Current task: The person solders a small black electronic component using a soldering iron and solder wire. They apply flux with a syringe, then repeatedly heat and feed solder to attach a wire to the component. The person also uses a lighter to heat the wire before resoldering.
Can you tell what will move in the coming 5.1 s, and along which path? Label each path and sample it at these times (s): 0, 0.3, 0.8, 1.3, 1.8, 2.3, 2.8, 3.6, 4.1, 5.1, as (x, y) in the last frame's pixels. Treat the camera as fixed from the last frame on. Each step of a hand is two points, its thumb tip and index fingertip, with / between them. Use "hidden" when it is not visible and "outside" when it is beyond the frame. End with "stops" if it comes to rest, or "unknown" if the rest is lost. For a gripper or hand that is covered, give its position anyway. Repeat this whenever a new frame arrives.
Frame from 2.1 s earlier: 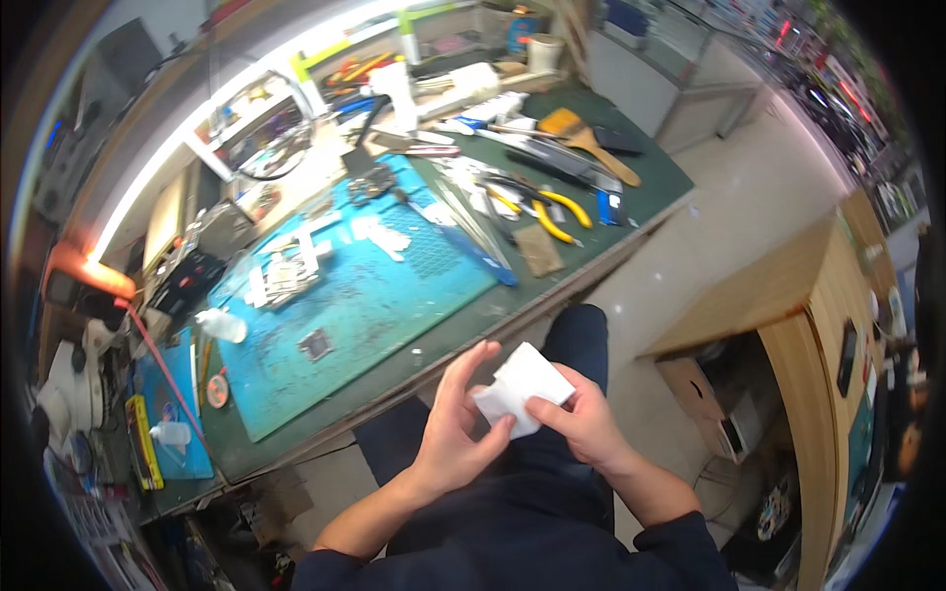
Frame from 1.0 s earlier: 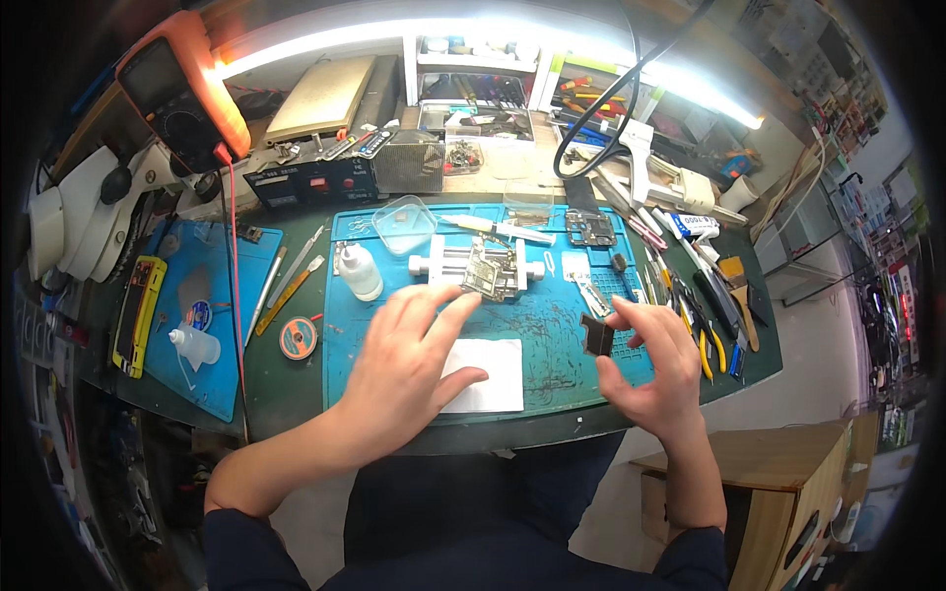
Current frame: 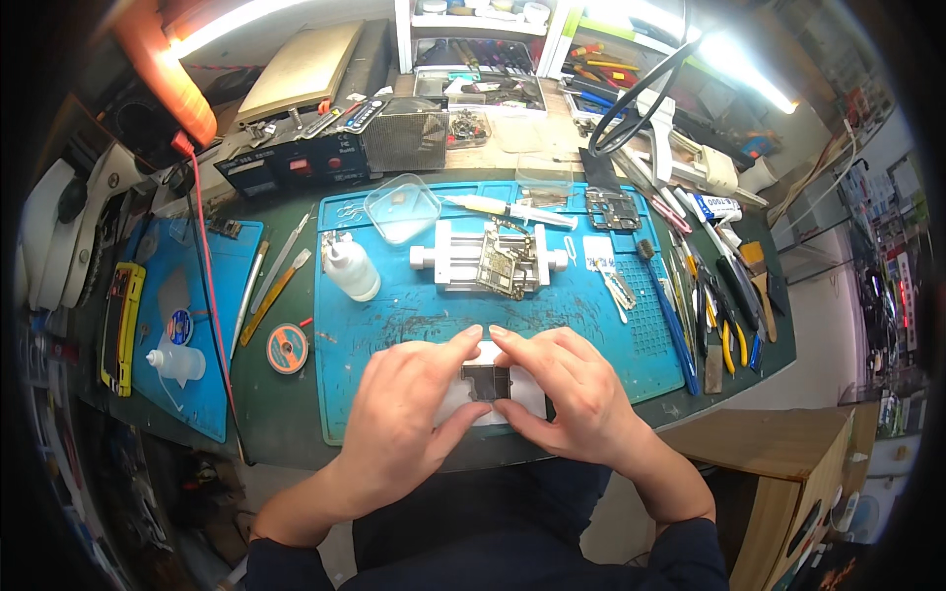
folded white tissue: (510, 393) (510, 393) (492, 381) (477, 377) (504, 400) (498, 363) (475, 369) (473, 352) (480, 351) (488, 358)
small black circuit component: (488, 383) (488, 384) (488, 383) (515, 369) (628, 349) (571, 358) (511, 356) (492, 376) stops
left hand: (474, 409)/(478, 334) (472, 412)/(482, 336) (472, 419)/(464, 335) (443, 426)/(455, 392) (455, 375)/(457, 372) (469, 398)/(484, 347) (466, 417)/(485, 388) (457, 439)/(471, 378) (450, 433)/(477, 381) (450, 394)/(421, 403)
right hand: (510, 402)/(497, 329) (509, 405)/(497, 329) (544, 399)/(549, 347) (523, 386)/(524, 320) (626, 371)/(657, 297) (574, 375)/(583, 307) (524, 376)/(514, 310) (519, 385)/(503, 334) (527, 376)/(517, 329) unknown

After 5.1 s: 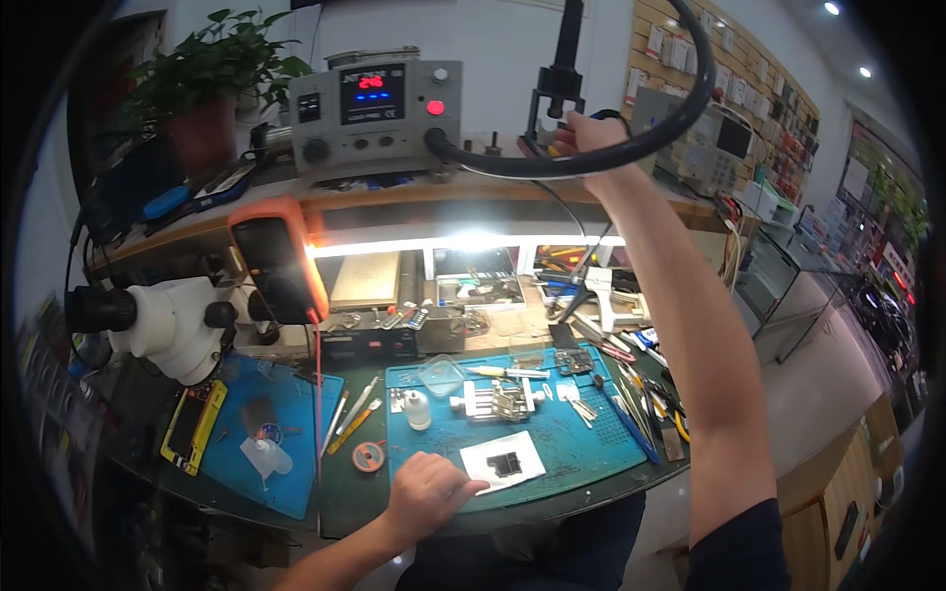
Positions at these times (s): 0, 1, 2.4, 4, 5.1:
blue and yellow soldering iron: (569, 130) (657, 451) (602, 478) stops
orange spool of copper solder wick: (368, 457) (368, 457) hidden (484, 487) hidden
left hand: (479, 482)/(460, 488) (385, 455)/(384, 436) (467, 491)/(472, 473) (505, 493)/(485, 450) unknown
right hand: (566, 111)/(563, 125) (646, 461)/(653, 436) (586, 485)/(591, 466) (599, 468)/(594, 460) (595, 474)/(591, 467)

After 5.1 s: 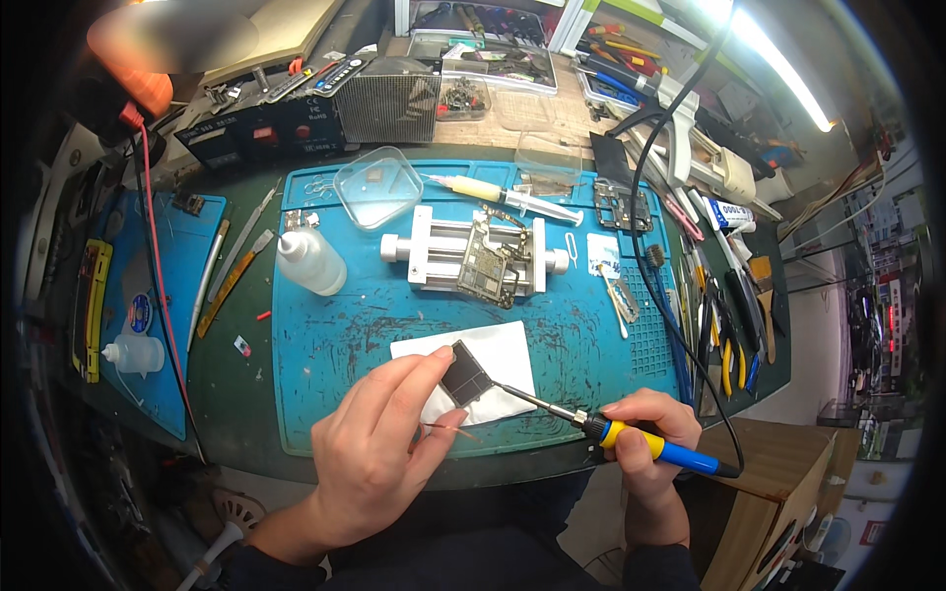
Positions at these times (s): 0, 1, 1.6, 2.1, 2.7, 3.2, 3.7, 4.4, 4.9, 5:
blue and yellow soldering iron: (621, 434) (617, 438) (615, 441) (617, 439) (613, 440) (611, 444) (611, 445) (608, 449) (605, 447) (600, 445)
right hand: (614, 436)/(607, 413) (606, 438)/(601, 414) (603, 441)/(599, 417) (602, 443)/(599, 417) (595, 445)/(594, 418) (594, 449)/(592, 421) (596, 447)/(591, 421) (589, 453)/(588, 425) (588, 452)/(584, 422) (584, 449)/(580, 419)

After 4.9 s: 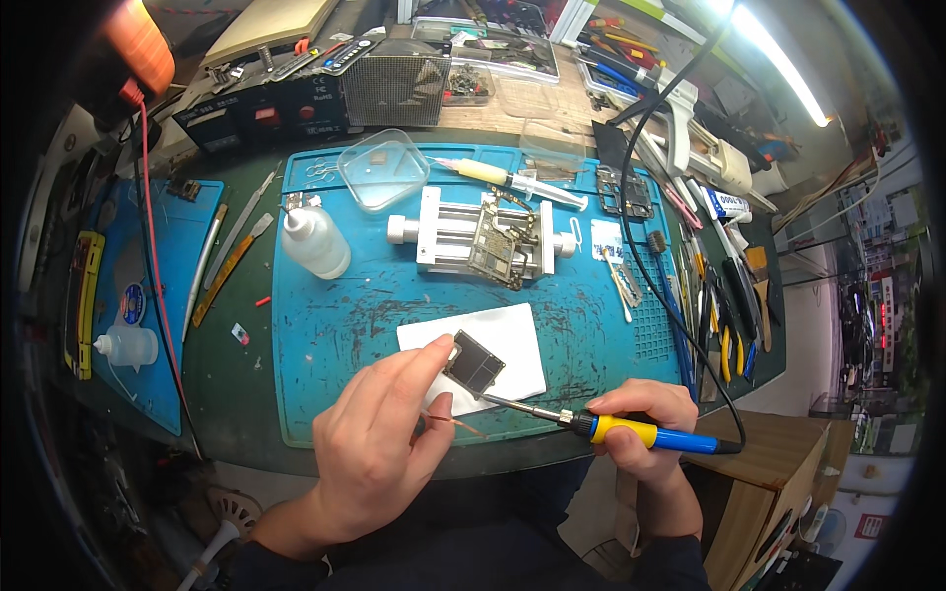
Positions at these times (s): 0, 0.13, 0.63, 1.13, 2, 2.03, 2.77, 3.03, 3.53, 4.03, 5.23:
blue and yellow soldering iron: (612, 430) (607, 428) (609, 418) (622, 402) (606, 387) (604, 385) (602, 390) (600, 403) (597, 404) (592, 414) (620, 426)
orange spool of copper solder wick: (421, 418) (420, 418) (422, 419) (422, 421) (425, 421) (424, 420) (398, 414) (372, 414) (370, 426) (347, 424) (347, 424)
left hand: (430, 399)/(444, 340) (430, 399)/(442, 341) (432, 400)/(444, 343) (430, 401)/(445, 343) (433, 403)/(444, 344) (433, 402)/(443, 343) (447, 411)/(421, 359) (414, 395)/(400, 376) (410, 396)/(400, 386) (383, 391)/(375, 383) (383, 388)/(373, 382)
right hand: (596, 435)/(590, 406) (592, 432)/(586, 403) (601, 422)/(589, 393) (617, 397)/(604, 375) (599, 381)/(588, 359) (597, 379)/(586, 357) (588, 384)/(580, 361) (586, 397)/(578, 373) (583, 399)/(573, 376) (576, 410)/(569, 386) (609, 425)/(599, 403)

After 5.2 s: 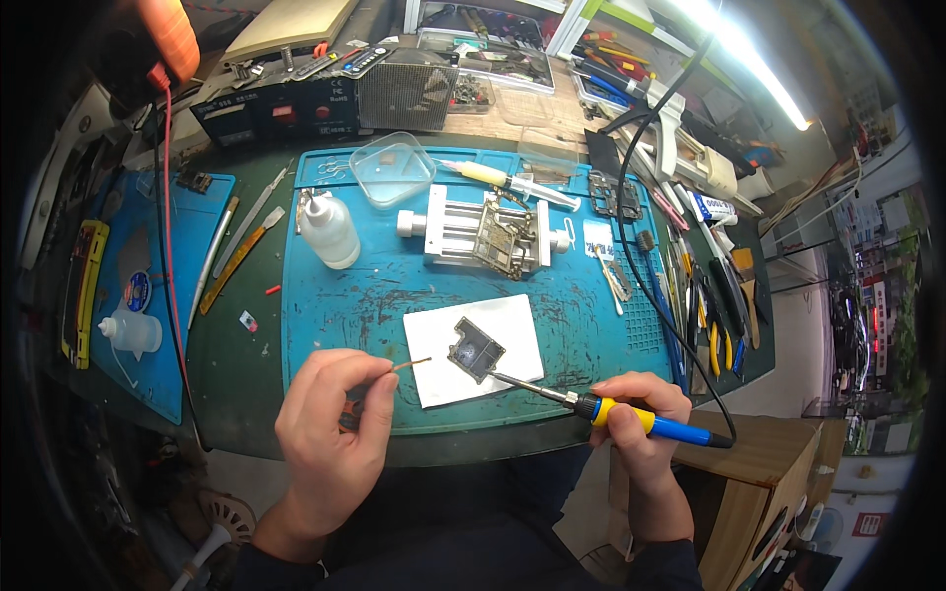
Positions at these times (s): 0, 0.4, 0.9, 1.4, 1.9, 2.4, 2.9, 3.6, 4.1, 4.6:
blue and yellow soldering iron: (615, 412) (623, 401) (620, 399) (877, 122) hidden hidden (623, 413) (563, 409) (612, 401) (881, 280)
orange spool of copper solder wick: (352, 409) (354, 408) (347, 412) (357, 385) (363, 392) (402, 402) (410, 416) (398, 384) (389, 358) (364, 381)
left hand: (388, 374)/(379, 368) (387, 374)/(381, 367) (380, 374)/(374, 371) (383, 365)/(379, 363) (392, 373)/(385, 368) (429, 380)/(428, 373) (432, 390)/(432, 386) (405, 365)/(405, 358) (392, 336)/(388, 326) (360, 353)/(354, 348)
right hand: (605, 411)/(594, 392) (622, 395)/(606, 379) (620, 388)/(608, 371) (864, 102)/(860, 79) unknown

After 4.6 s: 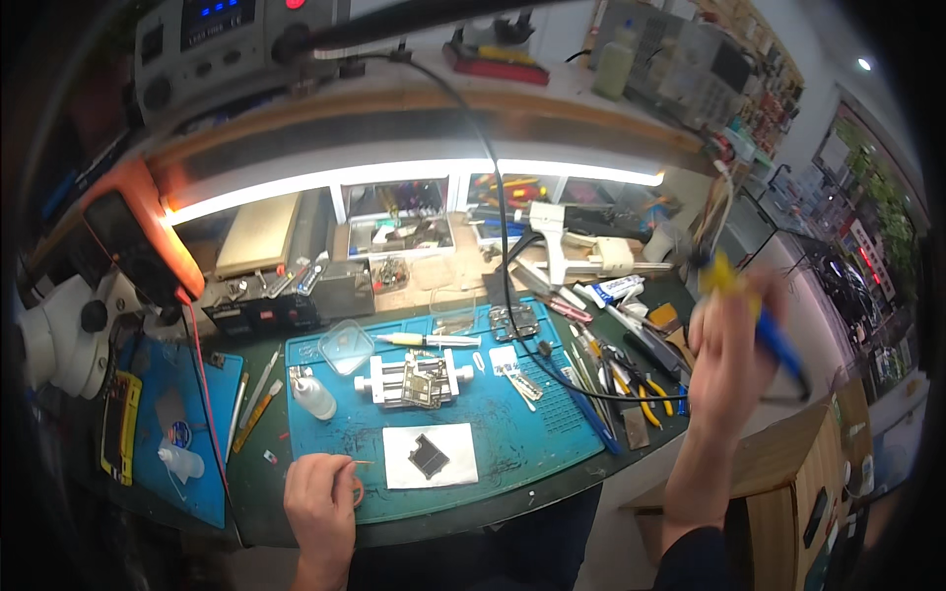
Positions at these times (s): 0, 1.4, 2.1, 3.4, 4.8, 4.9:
orange spool of copper solder wick: (352, 491) (323, 486) stops
yellow flux syringe: (424, 340) (424, 340) (463, 327) (480, 493) (471, 489) (470, 488)
left hand: (346, 472)/(341, 469) (326, 483)/(299, 452) (322, 481)/(302, 456) (479, 494)/(519, 479) (468, 486)/(514, 473) (465, 485)/(512, 472)
right hand: (720, 293)/(724, 271) (591, 371)/(583, 360) (485, 342)/(477, 328) (535, 501)/(513, 524) (507, 481)/(507, 523) (504, 481)/(502, 522)

